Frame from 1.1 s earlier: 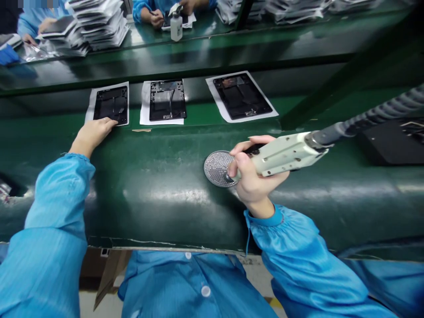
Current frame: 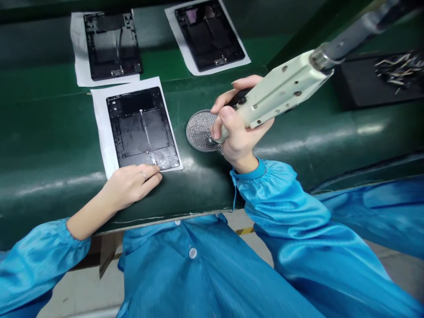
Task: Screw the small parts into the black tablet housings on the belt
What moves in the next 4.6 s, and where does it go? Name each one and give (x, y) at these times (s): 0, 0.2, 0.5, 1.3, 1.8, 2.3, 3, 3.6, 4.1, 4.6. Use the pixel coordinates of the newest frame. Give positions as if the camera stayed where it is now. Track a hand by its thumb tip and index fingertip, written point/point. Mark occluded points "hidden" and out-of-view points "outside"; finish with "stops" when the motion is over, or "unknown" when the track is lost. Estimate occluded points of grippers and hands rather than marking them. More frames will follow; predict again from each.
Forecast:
pale green electric screwdriver: (275, 93) (275, 94) (273, 97) (260, 116) (259, 114) (269, 113) (251, 117) (252, 117) (249, 118) (225, 119)
small black part: hidden hidden (134, 143) (147, 145) (165, 142) (177, 149) (174, 148) (177, 155) (181, 157) (178, 151)
left hand: (154, 175)/(157, 176) (155, 170)/(160, 166) (147, 140)/(151, 138) (151, 148)/(149, 142) (171, 149)/(170, 146) (172, 151)/(174, 141) (171, 150)/(178, 148) (170, 147)/(180, 151) (176, 151)/(182, 150) (176, 153)/(181, 146)
right hand: (219, 116)/(238, 87) (220, 113)/(234, 89) (224, 117)/(230, 94) (234, 109)/(245, 93) (231, 108)/(240, 91) (230, 104)/(227, 91) (229, 112)/(239, 95) (232, 115)/(239, 93) (230, 116)/(238, 94) (208, 122)/(214, 96)

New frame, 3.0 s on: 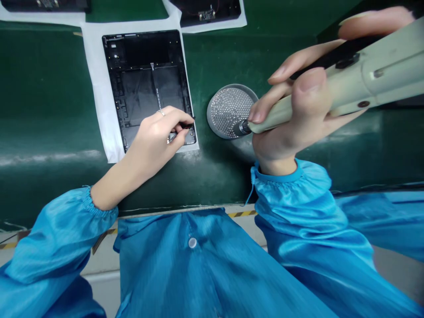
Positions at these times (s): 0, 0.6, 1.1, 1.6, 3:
black tablet housing on white sheet: (149, 91) (149, 91) (149, 91) (148, 94) (152, 77)
small black part: (187, 126) (189, 136) (192, 138) (188, 131) (204, 140)
left hand: (183, 129)/(191, 127) (182, 125)/(193, 131) (188, 132)/(195, 130) (186, 134)/(193, 125) (193, 147)/(205, 144)

